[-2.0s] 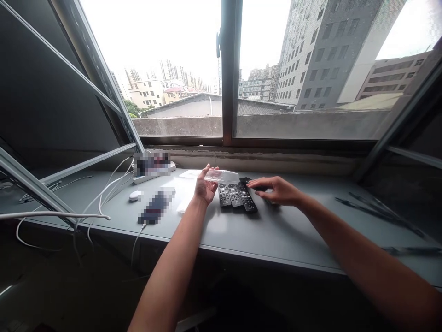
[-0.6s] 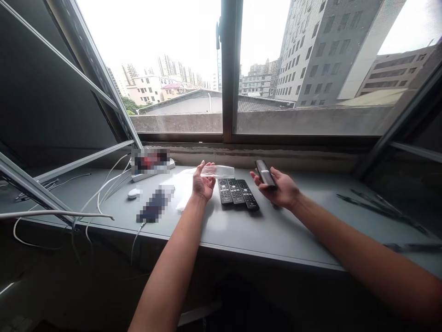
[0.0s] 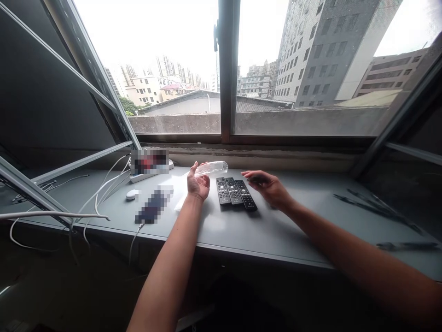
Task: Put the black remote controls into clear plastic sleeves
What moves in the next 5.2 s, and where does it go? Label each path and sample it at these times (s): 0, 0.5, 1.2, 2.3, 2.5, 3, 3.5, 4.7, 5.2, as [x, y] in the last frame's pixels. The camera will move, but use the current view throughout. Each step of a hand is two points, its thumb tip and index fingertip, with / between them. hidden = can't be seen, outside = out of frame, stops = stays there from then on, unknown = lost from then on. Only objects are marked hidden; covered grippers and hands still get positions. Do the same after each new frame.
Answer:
black remote control: [257, 179] [243, 186] [239, 183] [224, 179] [225, 169] [218, 177] [225, 184] [231, 177] [260, 184]
clear plastic sleeve: [211, 169] [211, 169] [220, 166] [218, 171] [225, 169] [221, 180] [223, 185] [231, 177] [258, 183]
left hand: [198, 162]/[201, 163] [197, 161]/[202, 162] [235, 181]/[235, 172] [222, 165]/[225, 165] [237, 178]/[238, 175] [211, 165]/[212, 163] [222, 167]/[226, 164] [238, 178]/[241, 175] [231, 175]/[229, 178]
right hand: [247, 185]/[246, 178] [246, 184]/[238, 190] [240, 194]/[236, 179] [237, 201]/[233, 187] [241, 191]/[242, 180] [251, 182]/[245, 170] [235, 207]/[234, 207] [240, 191]/[238, 176] [258, 180]/[253, 171]

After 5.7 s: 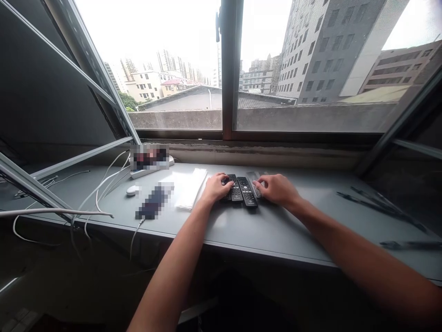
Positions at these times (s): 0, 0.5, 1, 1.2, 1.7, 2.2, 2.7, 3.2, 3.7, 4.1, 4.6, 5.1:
black remote control: [247, 192] [248, 189] [250, 172] [252, 166] [226, 169] [225, 174] [227, 180] [234, 181] [235, 173] [252, 161] [261, 168] [247, 181]
clear plastic sleeve: [191, 188] [191, 188] [195, 170] [196, 158] [230, 167] [235, 174] [244, 178] [243, 175] [241, 167] [227, 163] [227, 165] [219, 164]
left hand: [234, 183]/[232, 180] [218, 174]/[214, 174] [214, 174]/[204, 160] [212, 165]/[195, 149] [228, 164]/[239, 167] [225, 162]/[238, 172] [226, 163]/[240, 172] [226, 161]/[247, 175] [224, 159]/[244, 164] [204, 154]/[224, 156] [233, 169]/[226, 165] [217, 159]/[211, 163]
right hand: [253, 182]/[256, 186] [247, 210]/[239, 188] [256, 170]/[253, 169] [259, 168]/[257, 164] [242, 194]/[235, 183] [241, 187]/[241, 170] [247, 180]/[244, 170] [250, 181]/[246, 175] [239, 188]/[237, 182] [250, 176]/[245, 176] [239, 184]/[245, 183] [239, 188]/[240, 187]

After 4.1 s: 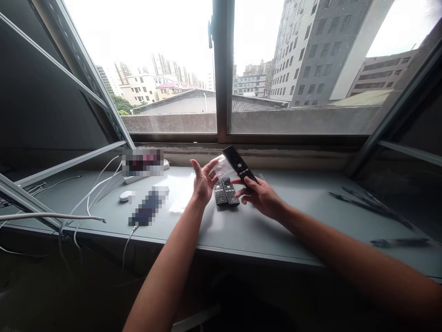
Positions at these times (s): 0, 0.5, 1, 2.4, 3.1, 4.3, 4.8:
black remote control: [241, 168] [251, 175] [236, 186] [242, 189] [238, 197] [236, 196] [234, 198]
clear plastic sleeve: [222, 167] [222, 168] [214, 168] [214, 167] [229, 171] [221, 169] [212, 165]
left hand: [199, 158]/[219, 160] [228, 172]/[222, 168] [212, 162]/[207, 167] [211, 163]/[207, 168] [227, 169]/[222, 166] [227, 169]/[212, 156] [216, 163]/[207, 150]
right hand: [244, 180]/[240, 179] [234, 188]/[240, 186] [234, 192]/[235, 191] [239, 188]/[229, 198] [234, 194]/[228, 201] [230, 197]/[228, 195] [229, 199]/[232, 203]

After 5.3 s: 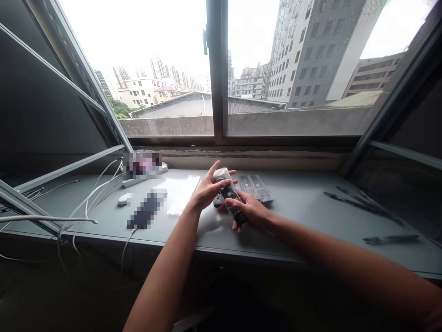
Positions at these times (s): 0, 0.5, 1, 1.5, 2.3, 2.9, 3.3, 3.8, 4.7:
black remote control: [232, 200] [218, 184] [219, 169] [216, 179] [204, 177] [218, 183] [221, 187] [226, 184] [231, 177]
clear plastic sleeve: [224, 181] [213, 176] [217, 166] [216, 179] [208, 180] [218, 186] [221, 189] [226, 182] [231, 175]
left hand: [229, 180]/[217, 160] [219, 169]/[201, 156] [234, 190]/[233, 168] [219, 169]/[224, 165] [198, 166]/[201, 159] [219, 169]/[222, 164] [222, 169]/[222, 169] [225, 174]/[225, 170] [231, 182]/[232, 171]
right hand: [226, 200]/[224, 196] [224, 207]/[220, 193] [230, 192]/[230, 190] [226, 202]/[227, 189] [232, 191]/[234, 194] [221, 207]/[223, 216] [221, 203]/[222, 216] [227, 207]/[221, 208] [240, 183]/[239, 179]

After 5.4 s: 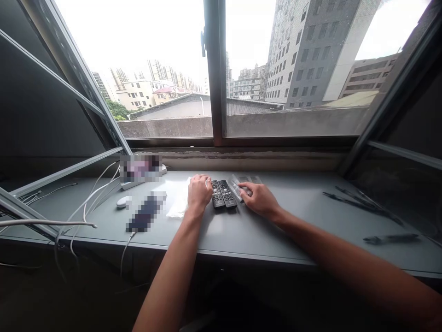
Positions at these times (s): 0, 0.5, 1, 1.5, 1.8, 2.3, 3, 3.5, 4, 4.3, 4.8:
clear plastic sleeve: [181, 196] [195, 176] [211, 163] [225, 171] [229, 184] [226, 185] [212, 180] [209, 180] [216, 179] [217, 180] [206, 176]
clear plastic sleeve: hidden hidden [203, 170] [213, 174] [209, 177] [177, 195] stops
left hand: [212, 178]/[214, 179] [210, 181]/[204, 168] [210, 167]/[197, 160] [222, 176]/[213, 167] [208, 172]/[201, 169] [212, 171]/[217, 193] [221, 177]/[220, 182] [216, 171]/[214, 179] [220, 175]/[219, 178] [208, 166]/[214, 167] [197, 166]/[206, 163]
right hand: [241, 190]/[237, 186] [237, 190]/[238, 193] [233, 195]/[228, 188] [229, 203]/[220, 194] [232, 194]/[232, 191] [234, 195]/[227, 180] [233, 192]/[229, 184] [236, 194]/[226, 184] [233, 198]/[224, 185] [230, 202]/[223, 186] [228, 210]/[220, 190]

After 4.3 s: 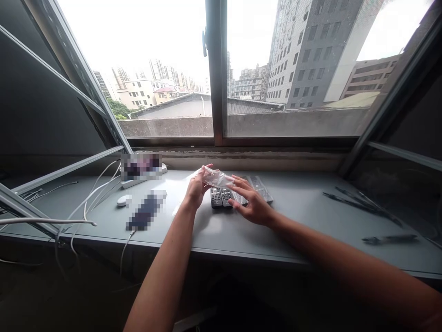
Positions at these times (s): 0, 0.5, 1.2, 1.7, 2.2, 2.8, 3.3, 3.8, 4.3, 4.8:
black remote control: [227, 196] [227, 196] [227, 196] [227, 196] [227, 196] [230, 190] [230, 176] [227, 182] [238, 186] [237, 185]
clear plastic sleeve: [217, 179] [206, 175] [205, 177] [202, 177] [195, 175] [199, 179] [189, 177] [188, 177] [190, 178] [193, 178]
left hand: [208, 166]/[214, 167] [197, 165]/[206, 163] [194, 167]/[203, 163] [189, 163]/[204, 163] [199, 166]/[199, 169] [192, 167]/[194, 171] [173, 173]/[181, 173] [173, 174]/[180, 174] [176, 173]/[182, 174] [178, 172]/[185, 174]
right hand: [230, 202]/[222, 185] [227, 209]/[219, 189] [226, 216]/[218, 190] [228, 212]/[221, 184] [228, 205]/[223, 193] [231, 195]/[224, 186] [241, 188]/[238, 182] [237, 187]/[235, 183] [240, 181]/[232, 182] [242, 181]/[233, 183]

